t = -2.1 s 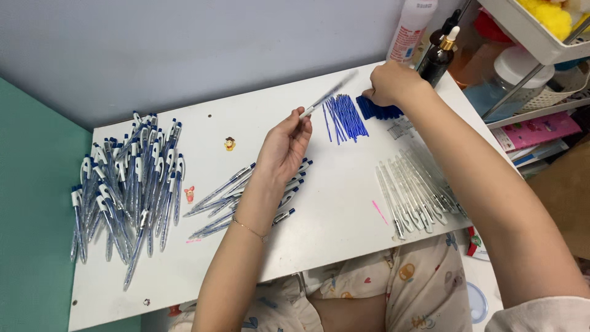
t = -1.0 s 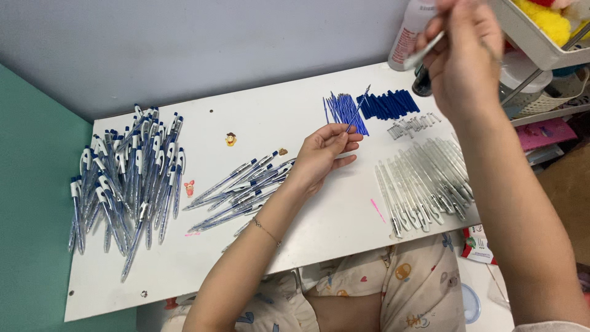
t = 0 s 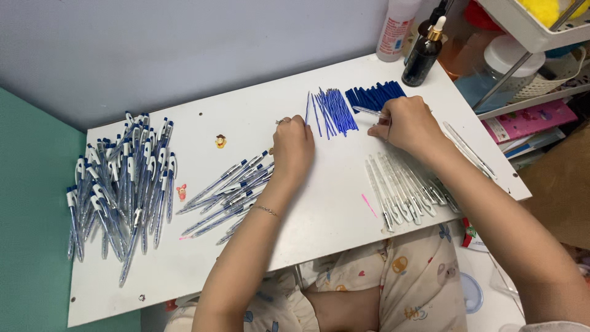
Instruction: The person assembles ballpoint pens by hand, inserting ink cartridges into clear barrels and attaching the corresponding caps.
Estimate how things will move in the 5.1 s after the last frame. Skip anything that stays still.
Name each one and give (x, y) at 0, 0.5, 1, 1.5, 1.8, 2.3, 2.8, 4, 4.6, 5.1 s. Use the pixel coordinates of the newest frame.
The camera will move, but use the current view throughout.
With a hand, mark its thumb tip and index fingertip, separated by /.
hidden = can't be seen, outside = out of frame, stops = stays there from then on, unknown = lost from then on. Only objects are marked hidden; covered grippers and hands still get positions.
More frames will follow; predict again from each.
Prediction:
thin metal pick tool: (426, 141) (413, 175) (415, 177) (409, 202) (401, 206) (391, 185) (391, 184) (389, 188) (451, 194) (383, 101)
clear pen barrel with white clip: (378, 113) (416, 150) hidden hidden hidden hidden hidden hidden hidden hidden
clear pen barrel with white clip: hidden hidden (275, 167) (285, 160) (312, 156) (343, 166) (345, 166) (348, 167) (352, 182) (324, 159)
dark blue pen plunger cap: hidden hidden hidden hidden hidden hidden hidden hidden (392, 169) (376, 90)
left hand: (303, 128)/(303, 130) (312, 128)/(322, 121) (289, 176)/(283, 156) (277, 159)/(289, 161) (318, 138)/(328, 141) (342, 144)/(344, 141) (347, 150)/(348, 147) (349, 152)/(349, 149) (360, 185)/(365, 177) (323, 126)/(332, 126)
right hand: (374, 129)/(384, 122) (409, 169)/(407, 147) (408, 175)/(409, 155) (390, 188)/(383, 166) (365, 189)/(363, 180) (359, 167)/(361, 167) (357, 163)/(359, 164) (362, 164)/(361, 167) (414, 153)/(413, 169) (371, 90)/(393, 80)

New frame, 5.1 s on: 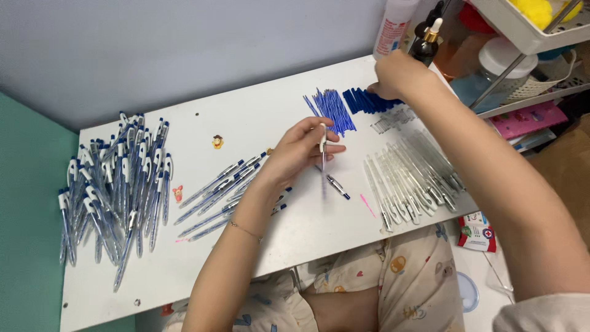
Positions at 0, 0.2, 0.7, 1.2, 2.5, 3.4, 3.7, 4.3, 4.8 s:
thin metal pick tool: (381, 101) (365, 81) (393, 125) (508, 106) (423, 173) (444, 213) (439, 205) (422, 187) (429, 198)
clear pen barrel with white clip: (324, 159) (332, 151) (356, 104) (486, 45) (409, 140) hidden hidden hidden hidden
clear pen barrel with white clip: (327, 177) (327, 177) (327, 177) (327, 177) (327, 177) (328, 174) (341, 147) (366, 164) (372, 163)
blue ink cartridge: hidden hidden hidden (357, 120) (308, 112) hidden hidden hidden hidden
left hand: (322, 125)/(332, 126) (316, 122)/(324, 123) (319, 122)/(328, 120) (345, 145)/(358, 140) (307, 120)/(306, 135) (327, 175)/(324, 177) (338, 144)/(346, 145) (362, 160)/(377, 167) (366, 163)/(372, 170)
right hand: (369, 90)/(391, 81) (362, 88)/(382, 79) (351, 129)/(341, 105) (503, 32)/(463, 34) (419, 150)/(413, 135) (427, 174)/(416, 156) (409, 180)/(403, 160) (390, 173)/(387, 167) (387, 168)/(387, 165)

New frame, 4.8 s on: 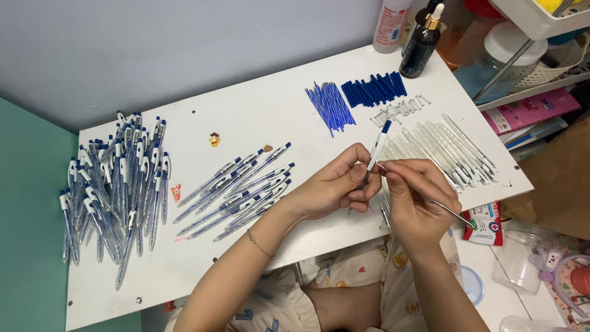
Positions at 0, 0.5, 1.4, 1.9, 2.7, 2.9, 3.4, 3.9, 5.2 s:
thin metal pick tool: (433, 202) (441, 201) (374, 98) (377, 127) (403, 136) (410, 138) (392, 135) (415, 169) (369, 175)
clear pen barrel with white clip: (371, 165) (381, 187) (338, 153) (342, 122) (462, 82) (384, 95) (385, 112) (418, 132) hidden
blue ink cartridge: hidden hidden hidden hidden (368, 130) (363, 133) (321, 131) hidden hidden
left hand: (366, 164)/(372, 171) (375, 181)/(378, 189) (337, 137)/(350, 130) (316, 124)/(316, 111) (356, 152)/(366, 149) (358, 154)/(367, 151) (321, 138)/(317, 148) (331, 119)/(313, 131) (309, 131)/(319, 132)
right hand: (388, 169)/(388, 166) (407, 161)/(396, 149) (365, 84)/(382, 84) (351, 128)/(342, 86) (489, 29)/(460, 36) (363, 115)/(370, 112) (384, 126)/(392, 126) (429, 152)/(423, 142) (366, 165)/(340, 165)

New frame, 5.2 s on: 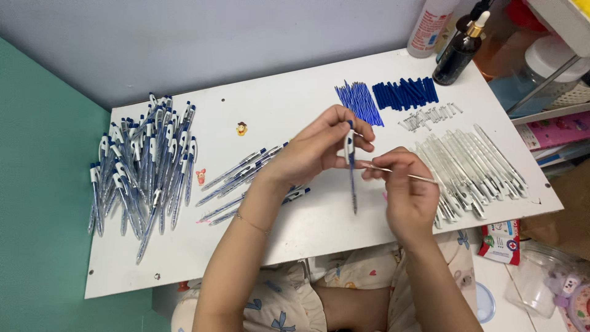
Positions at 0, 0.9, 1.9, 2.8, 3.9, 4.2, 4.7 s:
thin metal pick tool: (404, 174) (415, 187) (432, 197) (423, 218) outside (554, 169) (486, 121)
clear pen barrel with white clip: (352, 168) (362, 171) (366, 168) (380, 164) (497, 149) (565, 143) (467, 104)
blue ink cartridge: hidden hidden hidden hidden (415, 172) (412, 156) (403, 144)
left hand: (348, 125)/(357, 127) (356, 129)/(362, 131) (356, 129)/(363, 126) (364, 130)/(370, 120) (395, 179)/(406, 192) (394, 173)/(402, 184) (396, 163)/(401, 172)
right hand: (404, 163)/(373, 162) (381, 163)/(373, 167) (417, 176)/(398, 172) (400, 185)/(390, 182) (576, 125)/(558, 129) outside (422, 93)/(424, 102)

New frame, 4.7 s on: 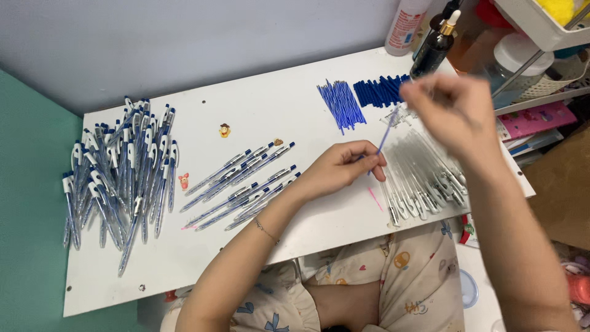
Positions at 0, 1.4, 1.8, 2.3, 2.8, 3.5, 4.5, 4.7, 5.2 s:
thin metal pick tool: (461, 113) hidden (393, 162) (385, 164) (395, 134) (406, 99) (391, 94) stops
dark blue pen plunger cap: hidden (323, 129) (336, 146) (357, 145) (399, 98) (408, 89) hidden hidden hidden
left hand: (379, 157)/(384, 165) (322, 137)/(328, 123) (333, 134)/(338, 128) (358, 140)/(358, 135) (306, 146)/(300, 135) (285, 148)/(287, 132) (286, 152)/(290, 137) stops
right hand: (400, 87)/(403, 96) (370, 109)/(372, 102) (385, 167)/(392, 139) (366, 153)/(364, 146) (390, 95)/(391, 94) (402, 87)/(391, 84) (394, 93)/(384, 81) (396, 93)/(385, 81) (389, 92)/(385, 82)

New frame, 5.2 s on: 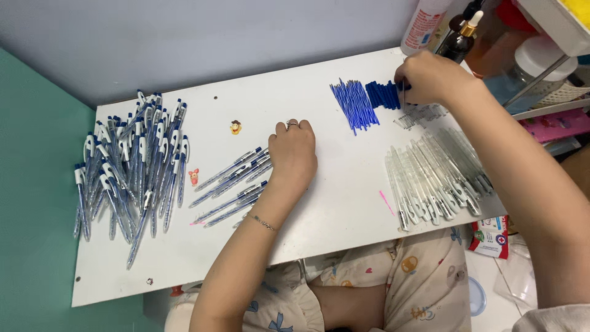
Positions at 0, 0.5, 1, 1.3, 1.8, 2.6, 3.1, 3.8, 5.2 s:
thin metal pick tool: (404, 94) (423, 121) (377, 93) (381, 93) (383, 94) (476, 148) (450, 181) (453, 192) (509, 213)
clear pen barrel with white clip: hidden hidden hidden hidden hidden (358, 154) (388, 178) (387, 180) (429, 166)
left hand: (298, 152)/(301, 135) (298, 151)/(301, 134) (300, 150)/(302, 132) (299, 148)/(302, 132) (298, 121)/(303, 113) (350, 118)/(366, 107) (392, 185)/(395, 148) (391, 185)/(395, 151) (366, 132)/(355, 154)
right hand: (404, 93)/(400, 83) (425, 123)/(411, 116) (374, 100)/(364, 93) (381, 93)/(370, 96) (376, 101)/(371, 97) (451, 132)/(425, 132) (428, 171)/(423, 172) (415, 176)/(414, 178) (483, 184)/(483, 185)

